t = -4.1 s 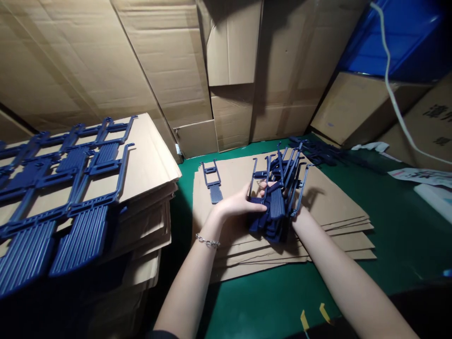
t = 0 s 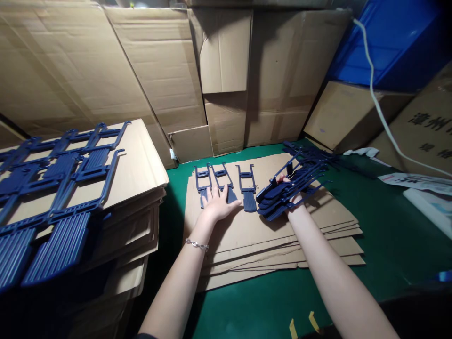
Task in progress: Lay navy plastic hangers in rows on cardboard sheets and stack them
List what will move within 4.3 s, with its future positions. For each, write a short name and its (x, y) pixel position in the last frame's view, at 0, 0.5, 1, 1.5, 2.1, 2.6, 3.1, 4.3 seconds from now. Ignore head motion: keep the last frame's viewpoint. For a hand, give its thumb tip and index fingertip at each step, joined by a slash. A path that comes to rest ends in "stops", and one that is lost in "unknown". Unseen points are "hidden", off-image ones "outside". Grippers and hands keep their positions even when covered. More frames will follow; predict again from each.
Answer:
bunch of navy plastic hangers: (290, 186) (288, 187) (288, 188) (289, 186) (288, 188) (275, 197) (263, 199) (248, 198)
navy plastic hanger: (247, 187) (247, 187) (247, 187) (246, 180) (238, 178) stops
left hand: (241, 199)/(225, 184) (238, 204)/(225, 187) (240, 201)/(231, 187) (253, 202)/(257, 190) (249, 196)/(250, 185) (271, 182)/(262, 178) (273, 193)/(254, 165) (257, 184)/(252, 175)

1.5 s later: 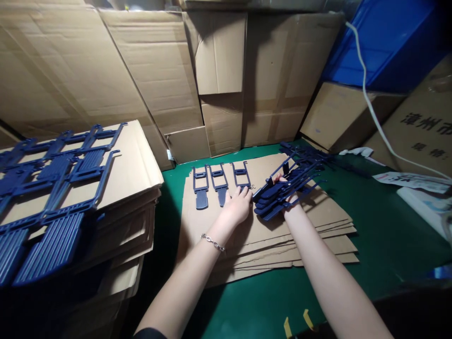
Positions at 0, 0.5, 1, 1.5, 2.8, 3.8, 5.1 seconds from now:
bunch of navy plastic hangers: (284, 186) (284, 188) (270, 198) (258, 199) (243, 199) (219, 179) (212, 183)
navy plastic hanger: hidden hidden hidden hidden hidden (232, 188) (251, 176)
left hand: (249, 202)/(253, 191) (245, 196)/(246, 185) (265, 182)/(258, 179) (267, 194)/(250, 166) (251, 185)/(247, 175) (219, 165)/(210, 162) (191, 167)/(193, 173)

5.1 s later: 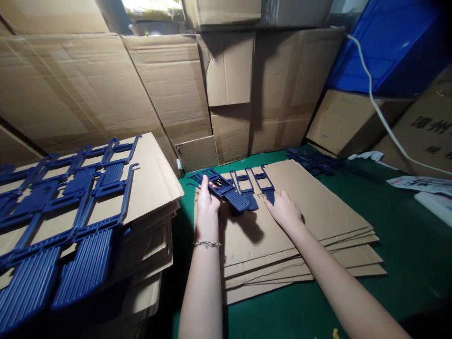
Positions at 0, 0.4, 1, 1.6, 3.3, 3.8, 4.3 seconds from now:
bunch of navy plastic hangers: (226, 191) (227, 187) (229, 181) (229, 185) (226, 184) (229, 186) (231, 190)
navy plastic hanger: hidden hidden (245, 191) (277, 168) (281, 183) stops
navy plastic hanger: hidden hidden hidden hidden (248, 195) (289, 148) (303, 178)
right hand: (266, 199)/(273, 197) (267, 199)/(272, 191) (247, 216)/(250, 197) (279, 191)/(282, 177) (252, 212)/(252, 196) (302, 179)/(300, 173) (309, 193)/(315, 188)

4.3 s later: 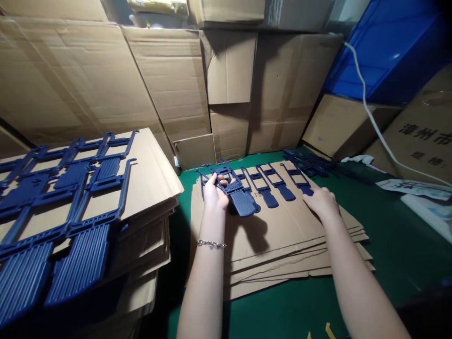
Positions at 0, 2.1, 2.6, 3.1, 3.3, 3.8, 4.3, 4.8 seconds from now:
bunch of navy plastic hangers: (230, 188) hidden hidden (239, 197) (236, 193) (220, 179) hidden hidden
navy plastic hanger: hidden (222, 235) (214, 234) (218, 248) stops
navy plastic hanger: hidden hidden hidden (247, 212) (244, 202) (264, 202) (247, 236) (246, 244)
navy plastic hanger: hidden hidden hidden hidden hidden hidden (121, 183) (197, 183)
right hand: (305, 193)/(310, 188) (226, 261)/(226, 238) (211, 262)/(214, 234) (242, 211)/(239, 212) (258, 198)/(246, 202) (270, 195)/(268, 203) (236, 230)/(249, 242) (231, 230)/(237, 237)

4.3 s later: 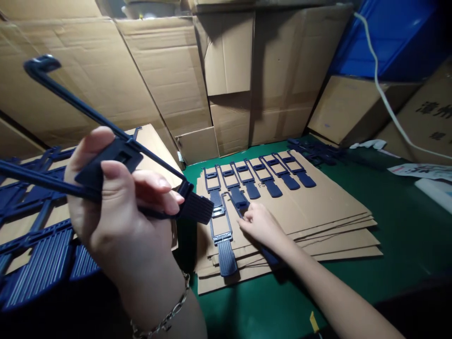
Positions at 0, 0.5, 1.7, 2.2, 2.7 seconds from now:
navy plastic hanger: (251, 224) (249, 232) (250, 236) (250, 235) (249, 231)
navy plastic hanger: (120, 169) (195, 171) (277, 226) (276, 230) (270, 229)
left hand: (115, 162)/(115, 136) (203, 158)/(206, 144) (257, 194)/(259, 185) (267, 197)/(263, 193) (238, 233)/(232, 214)
right hand: (240, 218)/(253, 229) (235, 219)/(241, 226) (275, 204)/(266, 195) (273, 209)/(264, 204) (274, 211)/(267, 197)

